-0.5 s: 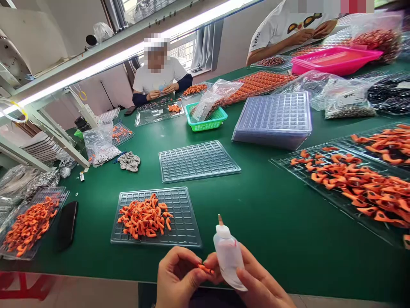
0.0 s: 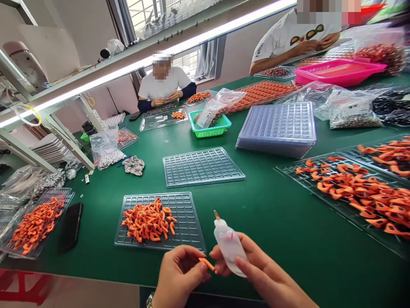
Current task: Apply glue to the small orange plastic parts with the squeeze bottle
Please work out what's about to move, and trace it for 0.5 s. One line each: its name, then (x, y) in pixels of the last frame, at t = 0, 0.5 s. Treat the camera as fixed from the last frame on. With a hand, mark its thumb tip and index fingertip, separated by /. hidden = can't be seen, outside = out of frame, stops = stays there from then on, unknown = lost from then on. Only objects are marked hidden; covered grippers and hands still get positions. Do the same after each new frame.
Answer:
white squeeze glue bottle: (229, 247) (195, 192)
small orange plastic part: (207, 264) (119, 222)
left hand: (211, 265)/(208, 261) (116, 223)/(118, 222)
right hand: (236, 251)/(218, 241) (184, 203)/(184, 194)

